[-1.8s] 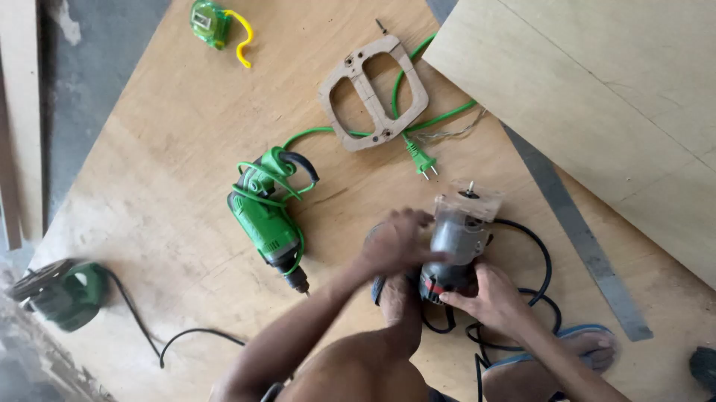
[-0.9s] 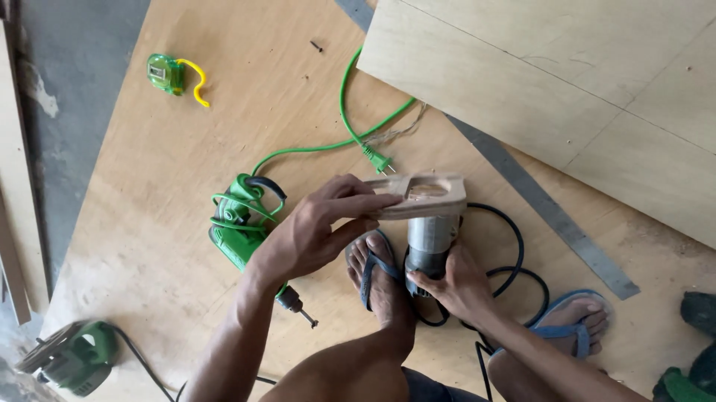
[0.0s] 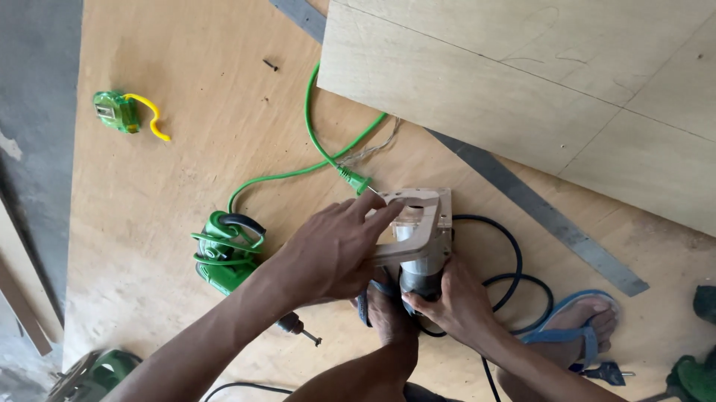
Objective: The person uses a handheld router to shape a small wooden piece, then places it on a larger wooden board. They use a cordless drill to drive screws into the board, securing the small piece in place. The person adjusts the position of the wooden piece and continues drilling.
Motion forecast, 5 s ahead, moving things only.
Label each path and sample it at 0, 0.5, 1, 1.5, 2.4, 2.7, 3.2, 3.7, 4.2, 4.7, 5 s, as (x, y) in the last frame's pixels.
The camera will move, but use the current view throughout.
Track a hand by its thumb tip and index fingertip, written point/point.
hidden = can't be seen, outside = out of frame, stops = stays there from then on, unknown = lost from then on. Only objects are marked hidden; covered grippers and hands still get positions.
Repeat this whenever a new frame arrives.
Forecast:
small wooden template with two cutouts: (403, 224) (401, 226) (413, 228) (413, 227) (368, 249) (354, 257) (340, 240) (340, 243) (337, 241) (332, 246) (328, 249)
silver handheld router: (425, 257) (425, 248) (428, 253) (430, 250) (419, 253) (415, 255) (412, 258) (416, 262) (407, 259) stops
left hand: (360, 268)/(401, 202) (359, 265)/(426, 213) (387, 281)/(434, 211) (383, 281)/(432, 208) (379, 276)/(366, 247) (350, 300)/(366, 230) (343, 284)/(351, 230) (341, 292)/(351, 234) (334, 288)/(348, 229) (330, 291)/(342, 237) (327, 295)/(339, 241)

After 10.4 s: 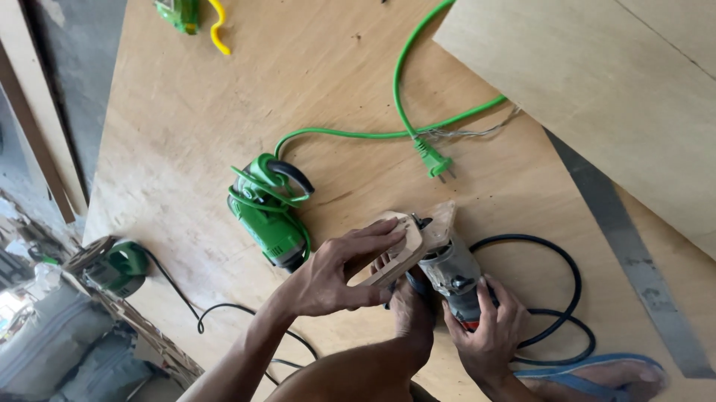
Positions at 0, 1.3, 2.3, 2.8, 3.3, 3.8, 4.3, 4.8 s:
left hand: (384, 300)/(400, 236) (372, 296)/(392, 233) (369, 297)/(392, 235) (371, 295)/(395, 235) (373, 297)/(396, 233) (369, 292)/(391, 234) stops
right hand: (448, 304)/(483, 280) (442, 301)/(483, 277) (441, 301)/(476, 275) (441, 300)/(477, 276) (443, 298)/(472, 273) (443, 299)/(471, 271) (441, 303)/(476, 272) (442, 302)/(476, 273)

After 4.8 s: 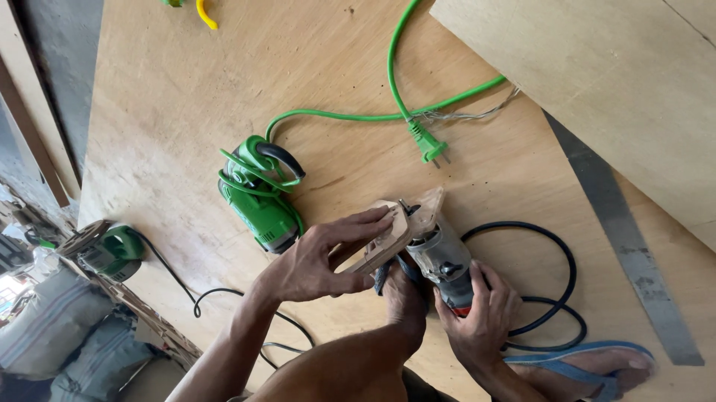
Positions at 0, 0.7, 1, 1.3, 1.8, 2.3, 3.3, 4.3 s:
small wooden template with two cutouts: (374, 240) (376, 241) (374, 242) (377, 241) (376, 240) (378, 240) (377, 239) (338, 217)
left hand: (365, 284)/(388, 226) (372, 284)/(392, 223) (366, 286)/(391, 224) (371, 287)/(395, 225) (368, 286)/(395, 221) (372, 280)/(394, 219) (372, 282)/(394, 221) (334, 281)/(353, 188)

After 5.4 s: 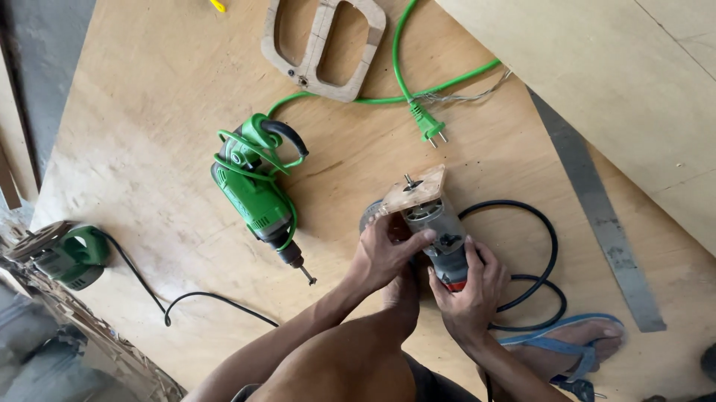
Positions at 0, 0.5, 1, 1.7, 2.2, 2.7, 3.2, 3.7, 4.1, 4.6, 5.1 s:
small wooden template with two cutouts: (323, 40) (323, 40) (323, 40) (323, 40) (323, 40) (323, 40) (323, 40) (323, 40) (329, 35) outside outside
left hand: (430, 235)/(419, 220) (434, 239)/(417, 229) (442, 239)/(417, 234) (440, 233)/(418, 229) (442, 238)/(419, 233) (434, 237)/(414, 232) (431, 243)/(407, 232) (416, 284)/(381, 274) (375, 59)/(353, 87) (627, 171)/(663, 172) outside
right hand: (432, 271)/(468, 239) (430, 273)/(470, 239) (453, 224)/(471, 245) (451, 247)/(459, 220) (451, 249)/(461, 220) (443, 252)/(456, 228) (440, 244)/(463, 255) (541, 305)/(572, 284) (649, 401)/(659, 391) (701, 342)/(706, 322) outside

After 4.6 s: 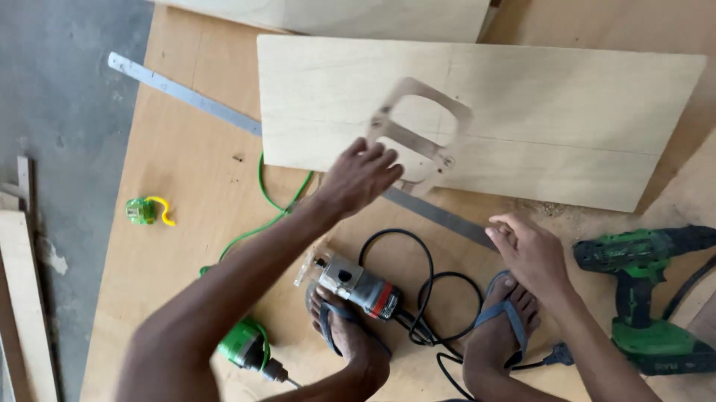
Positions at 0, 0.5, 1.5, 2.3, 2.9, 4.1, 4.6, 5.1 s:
small wooden template with two cutouts: (416, 136) (422, 123) (422, 123) (460, 84) (458, 79) (458, 77) (458, 78) (458, 97)
pale plywood board with pencil cross lines: (470, 121) (470, 121) (455, 116) (452, 98) stops
left hand: (383, 176)/(393, 167) (389, 78)/(373, 27) (384, 111)/(389, 135) (436, 115)/(411, 83) (435, 98)/(411, 77) (431, 100)/(408, 84) (430, 102)/(409, 88) (430, 101)/(411, 93)
right hand: (492, 234)/(495, 223) (532, 206)/(524, 202) (537, 110)/(545, 142) (485, 122)/(509, 87) (487, 113)/(504, 84) (490, 115)/(505, 78) (488, 104)/(502, 71) (488, 103)/(503, 69)

